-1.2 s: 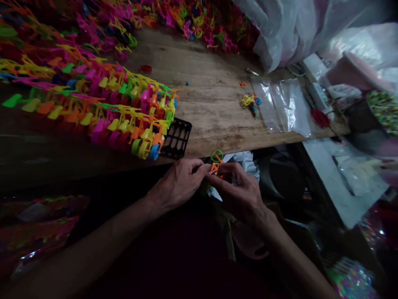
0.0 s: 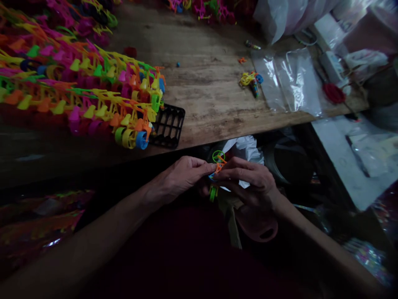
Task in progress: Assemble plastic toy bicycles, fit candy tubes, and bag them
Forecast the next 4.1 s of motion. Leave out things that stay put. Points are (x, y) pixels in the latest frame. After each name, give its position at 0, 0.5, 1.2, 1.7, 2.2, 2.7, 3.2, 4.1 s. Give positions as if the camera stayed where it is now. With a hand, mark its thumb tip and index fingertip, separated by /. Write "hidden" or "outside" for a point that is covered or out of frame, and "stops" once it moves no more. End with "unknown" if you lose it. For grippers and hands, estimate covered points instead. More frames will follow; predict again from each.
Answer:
orange toy bicycle with green wheels: (217, 169) (215, 173) (216, 182) (216, 180) (218, 170) (221, 159) (219, 157) (209, 169)
left hand: (221, 165)/(215, 182) (214, 169)/(205, 188) (217, 180)/(206, 197) (210, 185)/(204, 197) (214, 170)/(213, 179) (216, 163)/(217, 171) (218, 174)/(216, 167) (210, 182)/(210, 177)
right hand: (225, 183)/(215, 179) (222, 189)/(210, 188) (221, 201)/(210, 198) (213, 203)/(209, 202) (241, 184)/(238, 170) (222, 174)/(211, 171) (222, 169)/(218, 171) (214, 177)/(211, 181)

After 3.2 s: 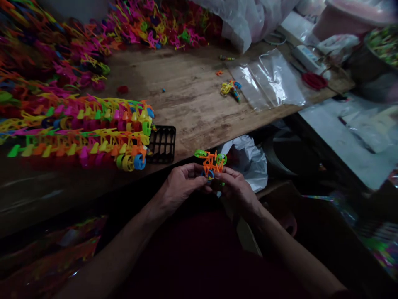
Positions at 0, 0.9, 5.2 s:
orange toy bicycle with green wheels: (211, 164) (206, 176) hidden
left hand: (212, 180)/(211, 173) (208, 188)/(208, 184) unknown
right hand: (215, 175)/(213, 177) (211, 182)/(209, 187) unknown

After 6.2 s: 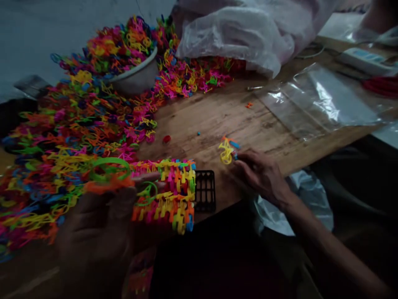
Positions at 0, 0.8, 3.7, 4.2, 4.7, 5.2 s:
orange toy bicycle with green wheels: hidden (153, 170) (184, 116) (22, 136) (73, 143) (107, 137)
yellow toy bicycle with blue wheel: (228, 150) (210, 208) hidden hidden hidden hidden
right hand: (242, 163)/(237, 159) (209, 210)/(204, 211) unknown

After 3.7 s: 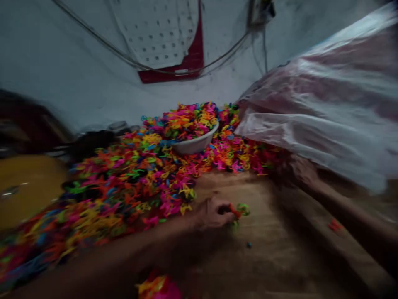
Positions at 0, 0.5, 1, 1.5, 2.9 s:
orange toy bicycle with green wheels: (236, 213) (63, 226) (105, 235) (142, 224) hidden
left hand: (235, 217)/(232, 222) (80, 231)/(84, 226) (110, 244)/(125, 234) (144, 227)/(149, 225) unknown

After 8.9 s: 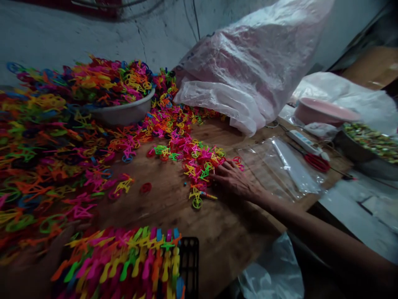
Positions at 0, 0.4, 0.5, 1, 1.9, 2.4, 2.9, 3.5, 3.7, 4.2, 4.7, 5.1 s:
orange toy bicycle with green wheels: hidden (81, 198) (113, 187) (156, 202) (178, 205) (202, 234) (195, 238) (186, 252) (183, 253) (181, 245) (178, 250) hidden
yellow toy bicycle with green and pink wheels: (198, 196) (198, 196) (198, 196) (198, 196) (198, 196) (198, 196) (198, 196) (198, 196) (198, 196) (198, 196) (200, 198) (222, 270)
small candy tube: hidden (199, 167) (162, 182) (164, 206) (187, 209) hidden hidden hidden hidden hidden hidden hidden
right hand: (218, 182)/(210, 179) (198, 178)/(189, 169) (176, 187)/(165, 181) (174, 205)/(169, 202) (199, 208)/(191, 208) (210, 251)/(207, 248) (194, 257)/(189, 258) (190, 257)/(186, 267) (190, 260)/(187, 269) (189, 258)/(186, 262) (210, 201)/(207, 197) (222, 279)/(216, 267)

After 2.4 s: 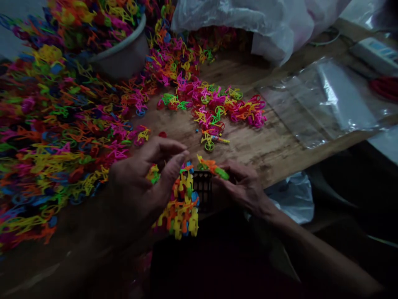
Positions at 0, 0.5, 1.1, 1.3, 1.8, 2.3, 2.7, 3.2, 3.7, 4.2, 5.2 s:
orange toy bicycle with green wheels: (211, 167) (207, 171) (199, 179) (197, 180) (195, 176) (194, 179) hidden hidden hidden hidden hidden
yellow toy bicycle with green and pink wheels: (211, 139) (211, 139) (211, 139) (211, 139) (211, 139) (210, 141) (228, 189) (212, 210) (208, 215) (207, 216) hidden
left hand: (191, 162)/(191, 152) (190, 187)/(193, 160) (181, 181)/(187, 155) (195, 183)/(194, 158) (196, 181)/(204, 161) unknown
right hand: (216, 175)/(215, 174) (204, 180)/(199, 181) (201, 180)/(198, 186) (201, 182)/(199, 188) (201, 182)/(199, 185) (220, 143)/(218, 140) (227, 195)/(223, 187) (213, 215)/(205, 206) (210, 218)/(204, 212) (211, 217)/(202, 214) (210, 209)/(205, 212)

